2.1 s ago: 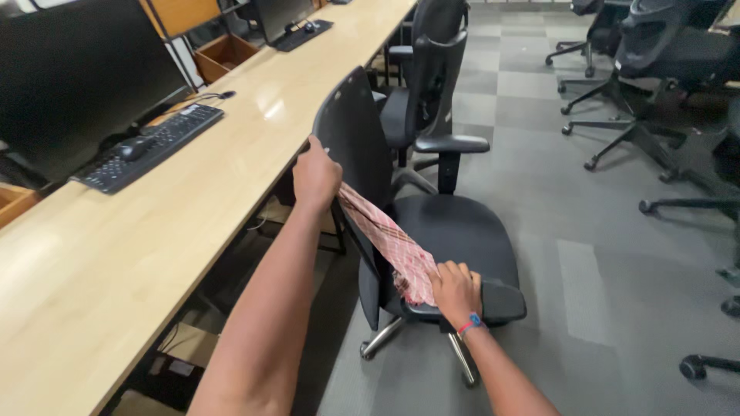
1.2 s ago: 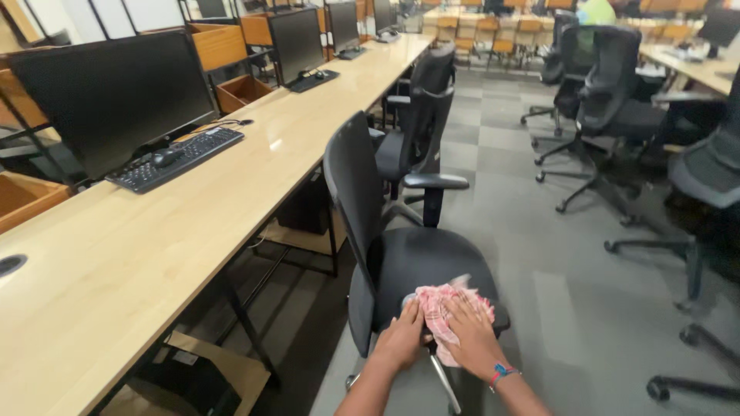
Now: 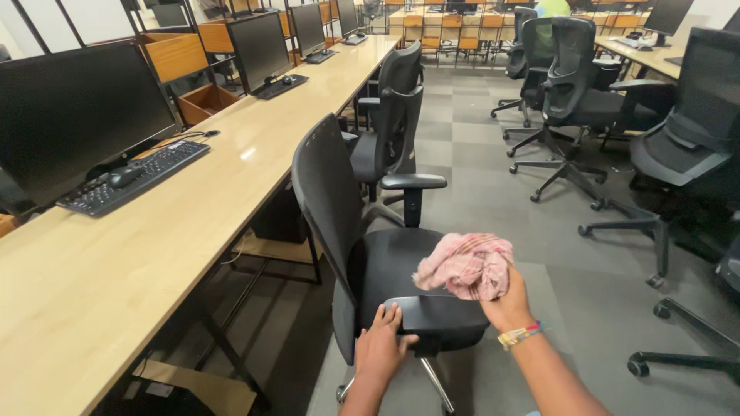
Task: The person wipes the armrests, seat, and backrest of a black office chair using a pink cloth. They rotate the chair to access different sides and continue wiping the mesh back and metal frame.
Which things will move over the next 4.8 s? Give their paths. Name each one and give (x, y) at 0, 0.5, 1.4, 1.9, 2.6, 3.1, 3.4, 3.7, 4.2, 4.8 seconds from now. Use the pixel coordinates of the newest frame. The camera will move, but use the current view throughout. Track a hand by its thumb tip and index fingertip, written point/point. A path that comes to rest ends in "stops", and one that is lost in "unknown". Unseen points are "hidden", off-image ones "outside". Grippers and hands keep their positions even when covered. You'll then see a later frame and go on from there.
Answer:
pink checked cloth: (468, 265) (450, 304) (448, 336) (536, 242) (523, 261) (529, 272) (464, 269) (293, 304) (281, 277) (270, 328)
black mesh-back office chair: (382, 254) (391, 249) (400, 254) (404, 252) (409, 259) (403, 275) (400, 279) (385, 267) (353, 272) (385, 274)
left hand: (413, 339)/(397, 309) (423, 329)/(389, 296) (374, 316)/(323, 291) (336, 304)/(293, 271) (320, 313)/(289, 273) (320, 339)/(276, 297) (292, 322)/(274, 315) (285, 339)/(292, 331) (287, 340)/(293, 330) (289, 346)/(296, 338)
right hand: (496, 264)/(489, 250) (457, 310)/(456, 294) (466, 333)/(451, 324) (536, 235)/(539, 236) (507, 279)/(533, 261) (519, 270)/(545, 267) (473, 262)/(470, 265) (294, 341)/(302, 300) (268, 289)/(275, 274) (284, 327)/(269, 301)

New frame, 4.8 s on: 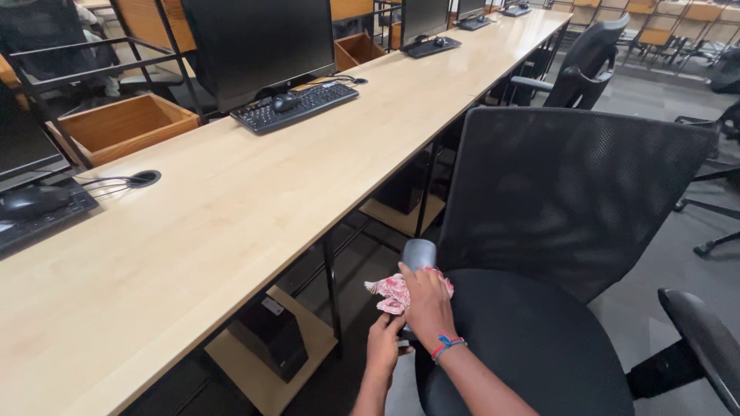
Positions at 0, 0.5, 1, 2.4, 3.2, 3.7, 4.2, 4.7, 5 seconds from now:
pink checked cloth: (395, 290) (400, 286) (398, 282) (396, 284) (398, 249) (428, 279) (428, 293) (425, 295) (422, 297)
black mesh-back office chair: (534, 283) (527, 279) (529, 277) (530, 281) (537, 272) (551, 270) (538, 269) (542, 266) (547, 269)
left hand: (402, 313)/(406, 307) (405, 311)/(405, 303) (406, 311)/(407, 305) (407, 315)/(406, 304) (383, 283)/(384, 291) (388, 276)/(388, 283) (389, 270)/(388, 276) (391, 263)/(390, 271) (395, 262)/(392, 272)
right hand: (408, 295)/(402, 264) (404, 287)/(426, 255) (408, 290)/(427, 255) (416, 286)/(412, 268) (397, 263)/(406, 245) (431, 294)/(418, 298) (419, 299)/(417, 289) (417, 301)/(423, 278) (421, 325)/(417, 307)

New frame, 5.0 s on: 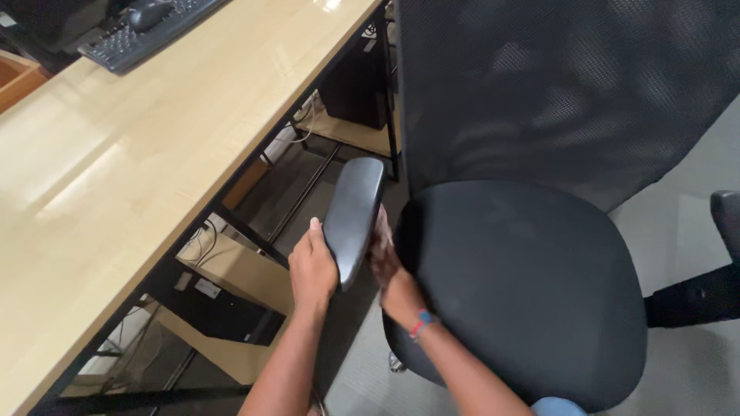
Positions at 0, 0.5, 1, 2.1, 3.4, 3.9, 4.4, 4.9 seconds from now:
pink checked cloth: (380, 240) (550, 213) (367, 209) (334, 202) (347, 236) (339, 235) (341, 238) (359, 189)
black mesh-back office chair: (526, 194) (509, 183) (506, 195) (472, 201) (501, 219) (501, 211) (500, 203) (501, 189)
left hand: (312, 219)/(321, 228) (316, 217)/(328, 240) (302, 224)/(303, 221) (309, 250)/(314, 244) (359, 244)/(316, 226) (373, 257)/(318, 223) (332, 219)/(319, 244) (361, 172)/(350, 180)
right hand: (381, 274)/(375, 254) (541, 221)/(537, 206) (376, 242)/(365, 217) (326, 248)/(333, 228) (352, 275)/(378, 221) (397, 298)/(355, 271) (397, 271)/(368, 250) (382, 279)/(370, 253)

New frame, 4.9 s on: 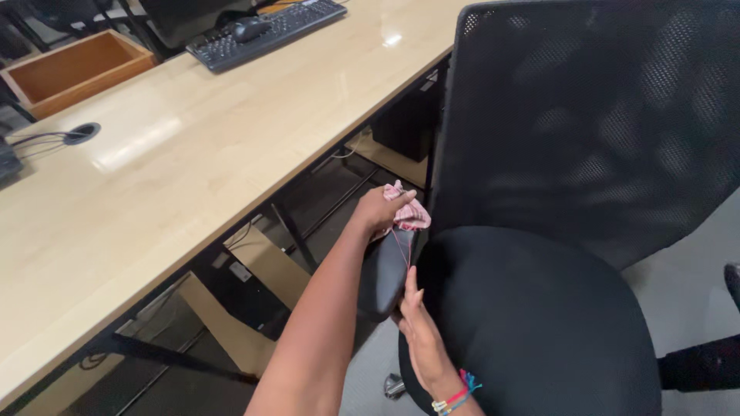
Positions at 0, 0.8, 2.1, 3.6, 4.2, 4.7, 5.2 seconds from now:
pink checked cloth: (407, 210) (386, 297) (408, 294) (402, 285) (412, 301) (394, 289) (389, 302)
black mesh-back office chair: (549, 237) (551, 258) (561, 252) (581, 259) (587, 249) (587, 243) (562, 248)
left hand: (413, 196)/(400, 201) (391, 279)/(384, 277) (393, 258)/(390, 232) (396, 260)/(393, 235) (394, 253)/(395, 232) (393, 245)/(396, 225) (400, 247)/(394, 223)
right hand: (423, 294)/(410, 270) (435, 303)/(406, 276) (411, 298)/(403, 276) (410, 268)/(396, 253) (411, 290)/(412, 287) (393, 281)/(395, 275) (396, 293)/(398, 290)

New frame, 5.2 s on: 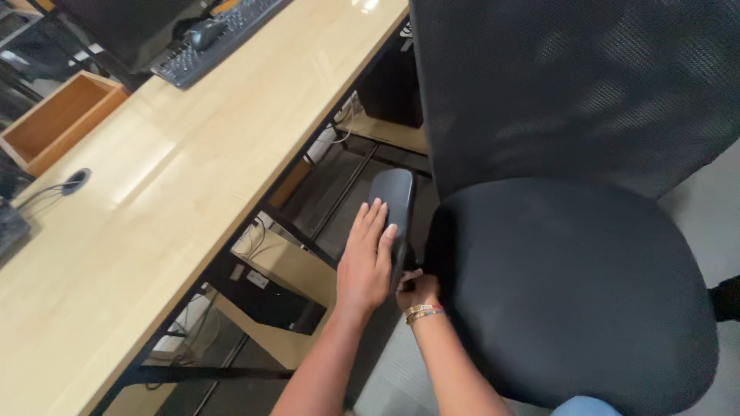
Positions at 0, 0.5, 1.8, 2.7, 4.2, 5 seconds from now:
pink checked cloth: (410, 277) (418, 248) (425, 225) (542, 228) (404, 263) (411, 283)
black mesh-back office chair: (561, 191) (559, 187) (566, 175) (577, 189) (529, 227) (536, 243)
left hand: (391, 228)/(383, 204) (389, 221)/(388, 201) (386, 212)/(391, 197) (393, 215)/(391, 196) (386, 256)/(384, 237) (402, 299)/(389, 268)
right hand: (416, 267)/(417, 264) (418, 239)/(413, 219) (434, 226)/(418, 208) (559, 228)/(548, 237) (369, 346)/(367, 329) (432, 359)/(411, 302)

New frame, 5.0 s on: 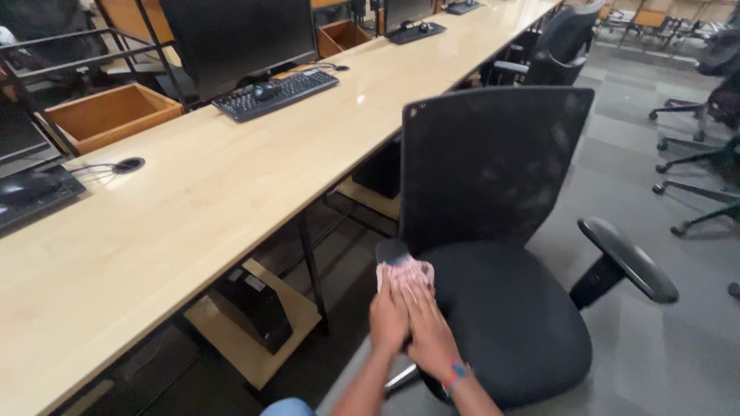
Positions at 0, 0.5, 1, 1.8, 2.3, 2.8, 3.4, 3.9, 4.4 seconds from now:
pink checked cloth: (406, 275) (429, 267) (425, 276) (535, 313) (564, 301) (563, 275) (515, 264) (603, 302) (491, 271)
black mesh-back office chair: (486, 252) (495, 248) (494, 240) (498, 241) (497, 225) (491, 216) (507, 211) (502, 204) (507, 202)
left hand: (400, 283)/(391, 265) (395, 253)/(400, 262) (408, 258)/(411, 250) (489, 301)/(484, 288) (507, 288)/(494, 284) (487, 157)/(475, 149) (478, 154)/(463, 165) stops
right hand: (413, 334)/(404, 288) (421, 286)/(432, 266) (391, 312)/(412, 275) (516, 360)/(540, 314) (548, 309)/(552, 296) (565, 283)/(563, 277) (497, 272)/(493, 262) (556, 276)/(556, 288) (473, 292)/(474, 282)

